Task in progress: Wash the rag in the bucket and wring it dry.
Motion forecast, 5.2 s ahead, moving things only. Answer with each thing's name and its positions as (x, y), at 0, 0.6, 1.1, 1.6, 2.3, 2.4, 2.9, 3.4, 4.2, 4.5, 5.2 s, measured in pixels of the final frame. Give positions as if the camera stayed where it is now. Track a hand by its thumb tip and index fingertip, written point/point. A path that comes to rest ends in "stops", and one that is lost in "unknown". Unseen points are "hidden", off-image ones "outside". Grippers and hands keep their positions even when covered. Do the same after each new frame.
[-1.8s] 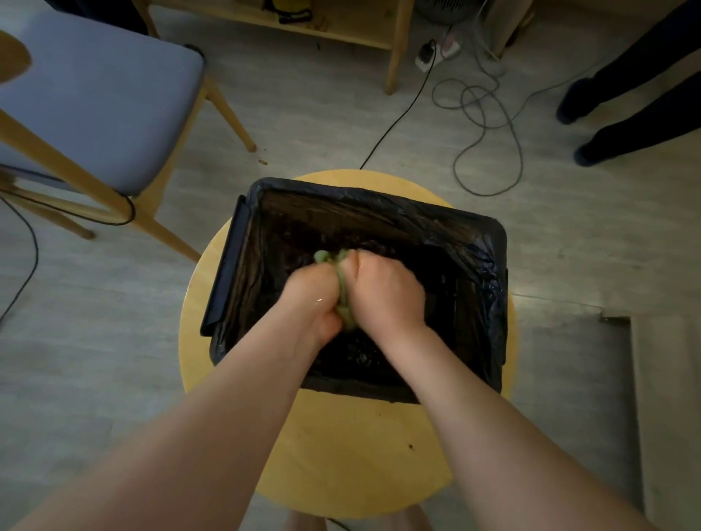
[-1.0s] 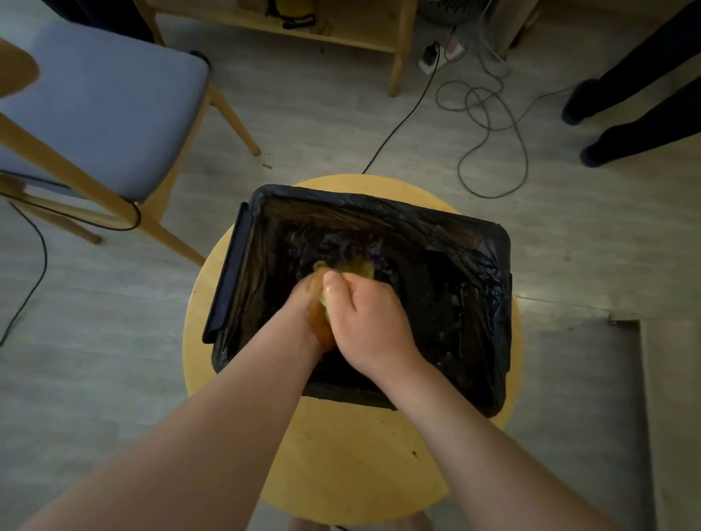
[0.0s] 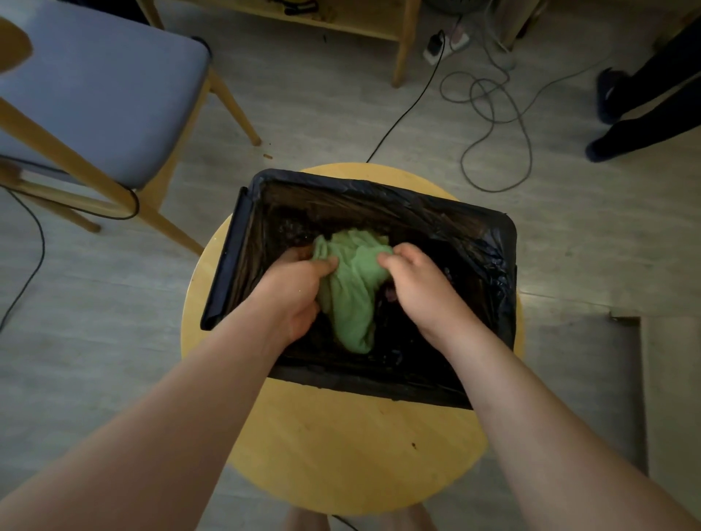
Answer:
green rag: (353, 285) (359, 284) (363, 283) (359, 255) (340, 301) (336, 297) (358, 288) (361, 290) (378, 283) (379, 283) (385, 282)
left hand: (332, 267)/(334, 254) (337, 270)/(310, 258) (347, 263)/(364, 278) (351, 271)/(361, 277) (343, 266)/(364, 281) (349, 275)/(360, 285) (332, 259)/(333, 261) (360, 310)/(357, 269) (370, 294)/(394, 269) (370, 293)/(365, 225) (372, 289)/(380, 260)
right hand: (377, 250)/(374, 265) (378, 281)/(409, 276) (384, 282)/(389, 281) (343, 264)/(353, 304) (344, 263)/(337, 283) (338, 264)/(334, 294) (393, 246)/(411, 252) (367, 249)/(357, 284) (384, 240)/(352, 261) (382, 251)/(367, 258) (392, 258)/(352, 271)

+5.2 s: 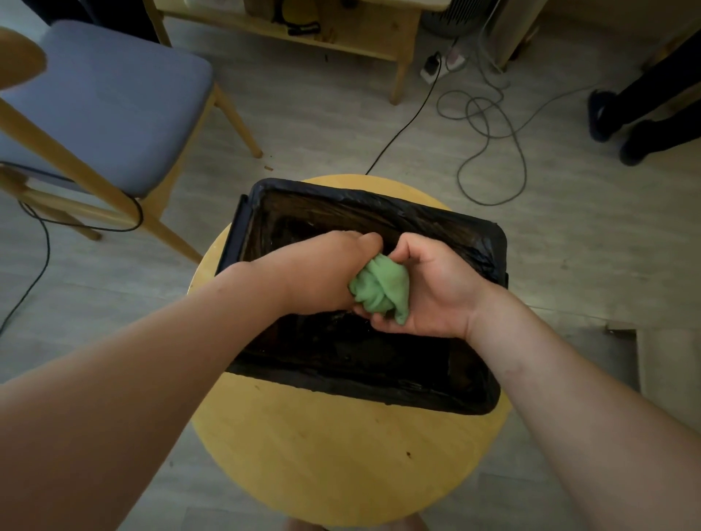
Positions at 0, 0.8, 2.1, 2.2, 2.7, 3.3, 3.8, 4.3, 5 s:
green rag: (380, 287) (356, 290) (357, 286) (357, 289) (365, 283) (374, 289) (367, 280) (377, 289) (370, 273)
left hand: (368, 294)/(375, 266) (336, 312)/(329, 306) (342, 291)/(335, 294) (344, 297)/(336, 301) (357, 303)/(356, 278) (357, 311)/(386, 235) (347, 282)/(341, 285) (359, 323)/(350, 312) (355, 292)/(354, 286)
right hand: (386, 263)/(348, 276) (350, 303)/(355, 274) (359, 300)/(368, 301) (364, 292)/(369, 285) (361, 304)/(370, 306) (359, 328)/(378, 316) (369, 279)/(379, 274) (397, 291)/(399, 281) (396, 275)/(396, 254)

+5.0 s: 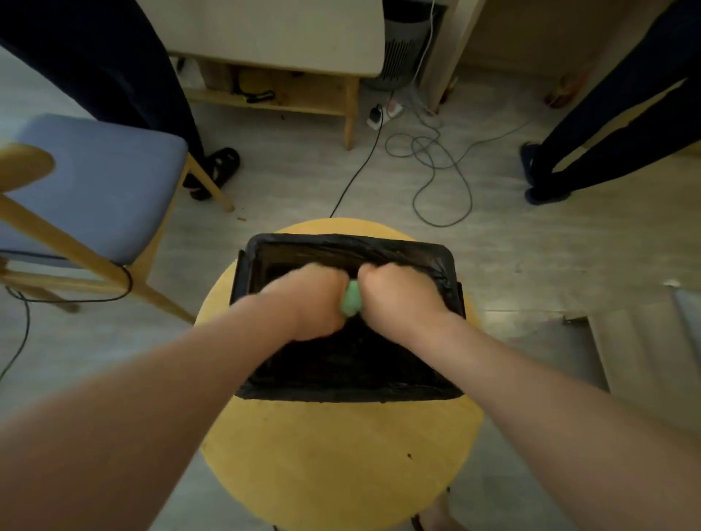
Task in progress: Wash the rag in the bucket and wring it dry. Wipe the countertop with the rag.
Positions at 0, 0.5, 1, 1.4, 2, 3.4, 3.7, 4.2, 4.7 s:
green rag: (352, 298) (511, 292) outside outside outside outside outside outside outside
left hand: (343, 314)/(341, 309) (523, 308)/(506, 290) outside outside outside outside outside outside outside
right hand: (372, 297)/(370, 280) (527, 294)/(516, 304) outside outside outside outside outside outside outside

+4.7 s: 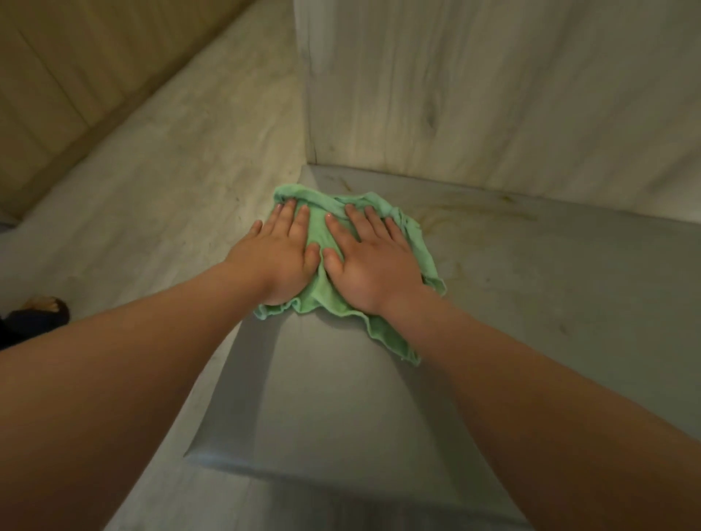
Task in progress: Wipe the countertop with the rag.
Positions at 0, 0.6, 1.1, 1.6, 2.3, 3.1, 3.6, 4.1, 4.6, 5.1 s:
green rag: (341, 264) (338, 236) (386, 207) (359, 234) (339, 358) (412, 373) (417, 361) (484, 306) (463, 226) (519, 227)
left hand: (315, 242)/(302, 204) (247, 221)/(247, 228) (303, 238)/(267, 226) (283, 227)/(278, 244) (330, 291)/(323, 284) (395, 393)/(407, 307) (415, 359)/(409, 288) (357, 232)/(360, 242) (399, 236)/(376, 215) (436, 243)/(420, 219)
right hand: (326, 247)/(330, 211) (285, 234)/(289, 199) (348, 196)/(358, 168) (313, 231)/(314, 199) (344, 323)/(334, 279) (457, 422)/(421, 326) (441, 397)/(424, 312) (440, 309)/(443, 259) (419, 226)/(413, 194) (463, 208)/(484, 188)

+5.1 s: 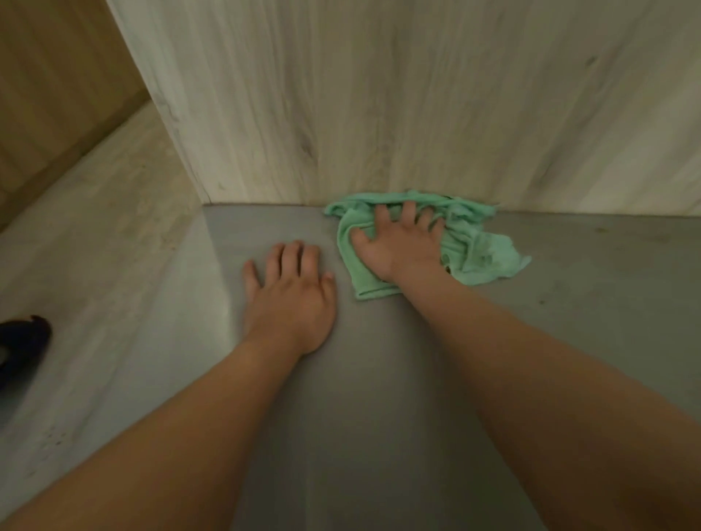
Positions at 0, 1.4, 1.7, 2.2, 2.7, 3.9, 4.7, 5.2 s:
green rag: (418, 241) (491, 291) (474, 385) (511, 438) outside (616, 339) (692, 500) (461, 449)
left hand: (326, 269)/(314, 247) (324, 272)/(311, 253) (327, 273)/(309, 257) (392, 297)/(372, 265) (506, 323)/(475, 292) (488, 278)/(462, 257) (490, 291)/(467, 269) (428, 273)/(413, 279)
right hand: (357, 230)/(382, 207) (430, 281)/(453, 247) (435, 410)/(447, 355) (455, 458)/(450, 372) outside (564, 330)/(577, 287) (653, 501)/(657, 462) (397, 462)/(396, 386)

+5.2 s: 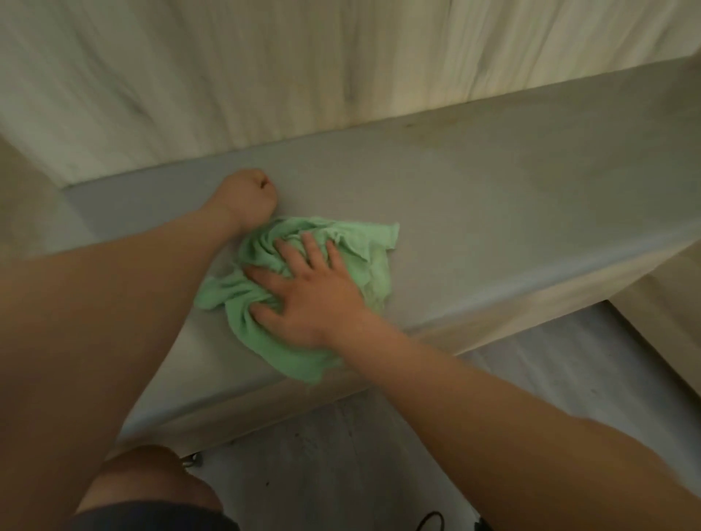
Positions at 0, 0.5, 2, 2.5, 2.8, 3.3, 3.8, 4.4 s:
green rag: (305, 290) (444, 204) (396, 141) (433, 153) (404, 199) (463, 172) (515, 133) (565, 103)
left hand: (264, 184)/(261, 196) (323, 184)/(315, 181) (343, 169)/(324, 156) (340, 171)/(322, 156) (338, 173)/(321, 158) (342, 169)/(320, 159) (464, 144)/(444, 136) (459, 149)/(439, 142)
right hand: (254, 307)/(251, 266) (393, 198)/(414, 170) (358, 134)/(384, 118) (394, 153)/(415, 135) (372, 220)/(374, 188) (432, 171)/(439, 144) (497, 122)/(499, 102) (547, 91)/(556, 83)

